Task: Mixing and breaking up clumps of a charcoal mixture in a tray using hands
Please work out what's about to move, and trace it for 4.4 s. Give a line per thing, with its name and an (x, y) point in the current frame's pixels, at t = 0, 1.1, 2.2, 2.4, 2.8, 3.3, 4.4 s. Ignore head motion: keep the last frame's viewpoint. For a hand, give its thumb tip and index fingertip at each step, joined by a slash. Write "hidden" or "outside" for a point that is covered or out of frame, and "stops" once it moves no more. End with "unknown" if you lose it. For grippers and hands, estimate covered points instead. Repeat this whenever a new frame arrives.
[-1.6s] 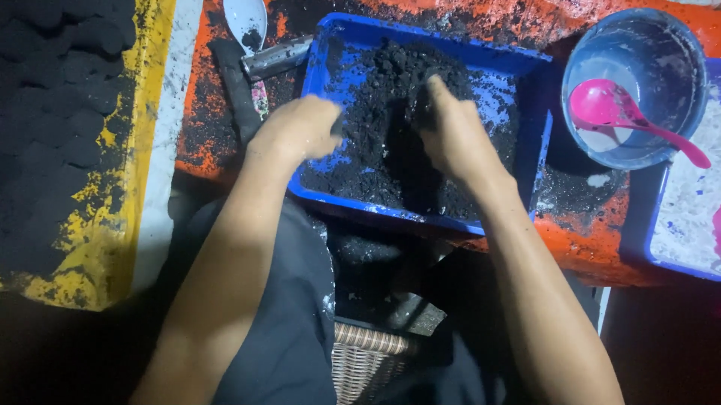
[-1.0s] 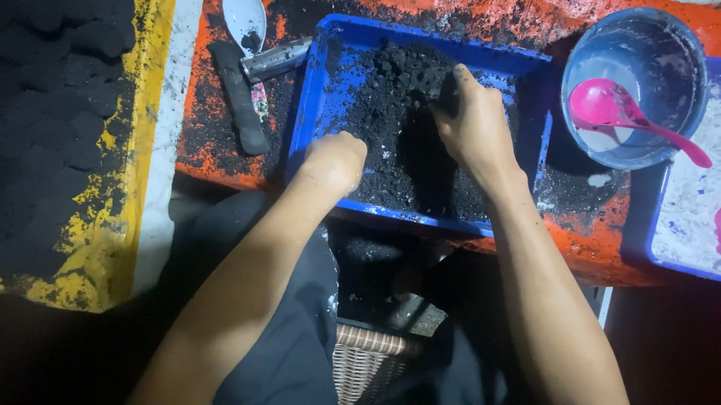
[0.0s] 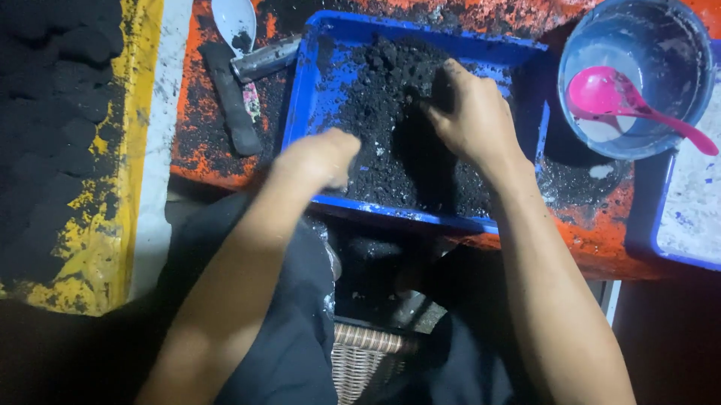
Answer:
left hand: (332, 179)/(340, 168) (414, 78)/(403, 91) (415, 69)/(403, 79) (405, 84)/(410, 69) (414, 69)/(399, 91) (355, 98)/(356, 28) (322, 188)/(322, 179)
right hand: (425, 105)/(446, 62) (431, 98)/(437, 61) (435, 94)/(432, 86) (437, 92)/(436, 92) (434, 96)/(428, 83) (459, 86)/(465, 58) (510, 130)/(510, 120)

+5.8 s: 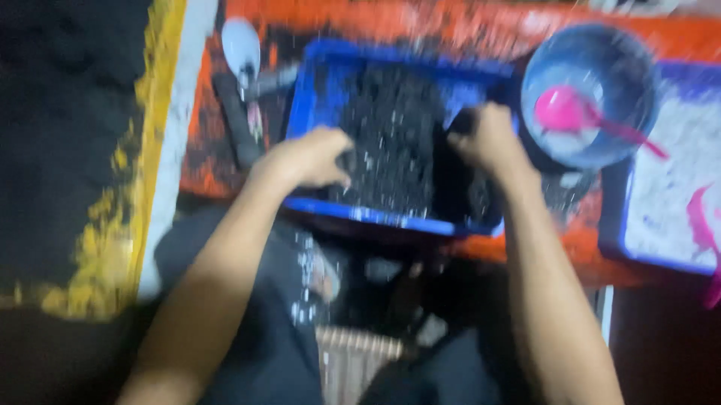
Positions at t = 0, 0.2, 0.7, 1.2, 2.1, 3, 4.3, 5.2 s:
left hand: (350, 185)/(347, 169) (364, 153)/(355, 140) (396, 104)/(379, 67) (397, 107)/(391, 98) (335, 105)/(333, 66) (368, 117)/(362, 90) (387, 88)/(399, 85) (397, 93)/(383, 83)
right hand: (451, 137)/(460, 125) (442, 120)/(445, 105) (420, 92)/(426, 103) (396, 114)/(399, 109) (462, 106)/(487, 83) (468, 123)/(461, 124) (437, 97)/(440, 92) (411, 99)/(405, 94)

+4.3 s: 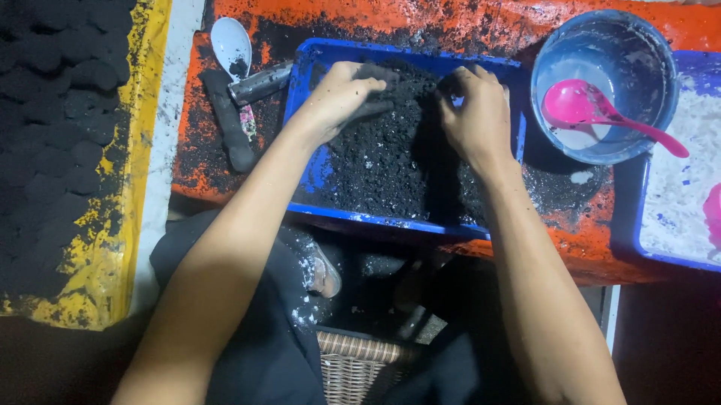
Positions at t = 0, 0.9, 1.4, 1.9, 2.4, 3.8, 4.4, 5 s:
black charcoal mixture: (397, 142) (395, 142) (394, 141) (404, 155) (416, 151) (397, 142) (395, 146) (390, 143)
left hand: (387, 84)/(399, 80) (398, 89)/(382, 79) (395, 91)/(392, 75) (387, 85)/(381, 85) (377, 74)/(378, 65) (366, 129)/(345, 94) (403, 98)/(385, 97) (366, 127)/(363, 113)
right hand: (441, 92)/(444, 87) (413, 96)/(407, 90) (413, 92)/(407, 80) (435, 105)/(428, 93) (384, 130)/(389, 122) (378, 158)/(381, 134) (396, 119)/(404, 104) (403, 117)/(404, 107)

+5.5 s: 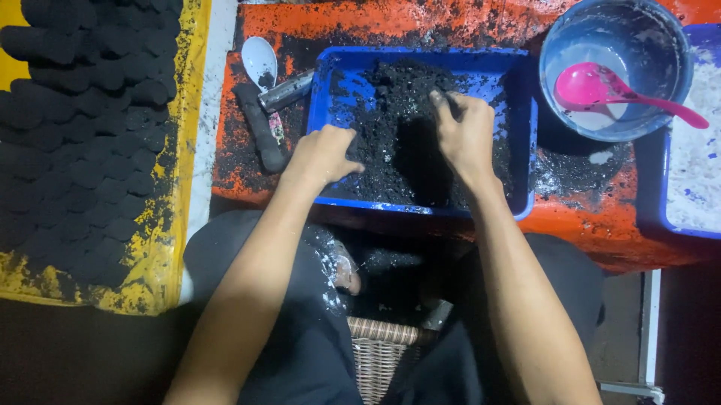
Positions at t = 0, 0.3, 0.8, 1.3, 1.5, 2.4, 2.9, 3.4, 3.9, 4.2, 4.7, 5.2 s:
left hand: (358, 169)/(353, 140) (357, 161)/(358, 149) (366, 158)/(354, 143) (357, 127)/(363, 113) (384, 119)/(380, 112) (409, 130)/(392, 83) (399, 128)/(393, 91) (397, 122)/(396, 99) (407, 101)/(397, 102) (402, 94)/(389, 132) (403, 116)/(389, 93) (405, 113)/(397, 123)
right hand: (438, 97)/(434, 117) (432, 96)/(429, 107) (428, 109)/(428, 108) (427, 109)/(429, 106) (424, 106)/(427, 99) (397, 137)/(424, 82) (422, 134)/(429, 94) (411, 131)/(411, 94) (422, 107)/(423, 121) (413, 112)/(417, 137) (424, 123)/(435, 88) (418, 127)/(421, 108)

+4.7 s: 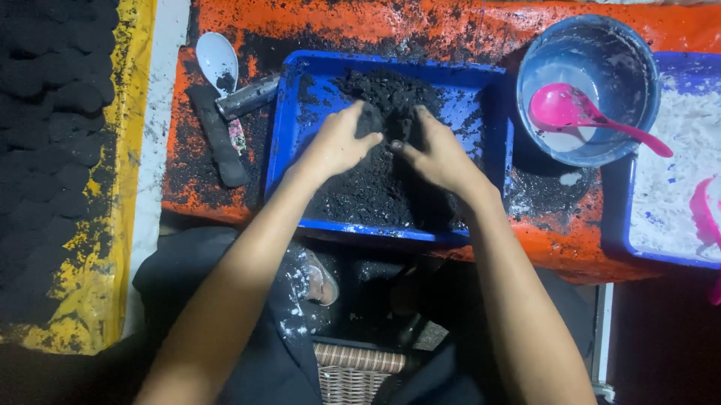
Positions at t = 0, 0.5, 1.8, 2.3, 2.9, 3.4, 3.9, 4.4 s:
left hand: (381, 135)/(366, 107) (383, 131)/(374, 140) (386, 128)/(360, 153) (367, 158)/(357, 128) (359, 144)/(348, 121) (381, 184)/(356, 108) (386, 166)/(391, 122) (374, 149)/(376, 143)
right hand: (403, 146)/(415, 107) (397, 147)/(400, 126) (405, 143)/(417, 158) (385, 203)/(374, 125) (403, 143)/(403, 145) (409, 114)/(423, 100) (397, 135)/(413, 96) (408, 130)/(417, 95)

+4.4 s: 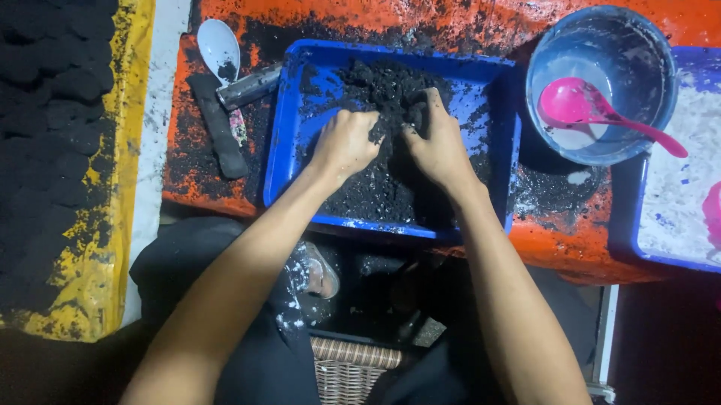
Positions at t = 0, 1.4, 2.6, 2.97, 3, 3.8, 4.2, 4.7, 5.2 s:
left hand: (372, 143)/(374, 137) (382, 158)/(403, 116) (368, 218)/(372, 120) (405, 198)/(405, 111) (407, 193)/(406, 109) (374, 176)/(384, 125) (376, 167)/(390, 125) (373, 172)/(391, 128) (374, 184)/(390, 161)
right hand: (406, 124)/(416, 88) (435, 141)/(431, 95) (435, 143)/(433, 98) (433, 137)/(436, 92) (434, 136)/(436, 92) (419, 147)/(419, 103) (402, 207)/(389, 185) (399, 196)/(390, 189) (424, 158)/(429, 131)

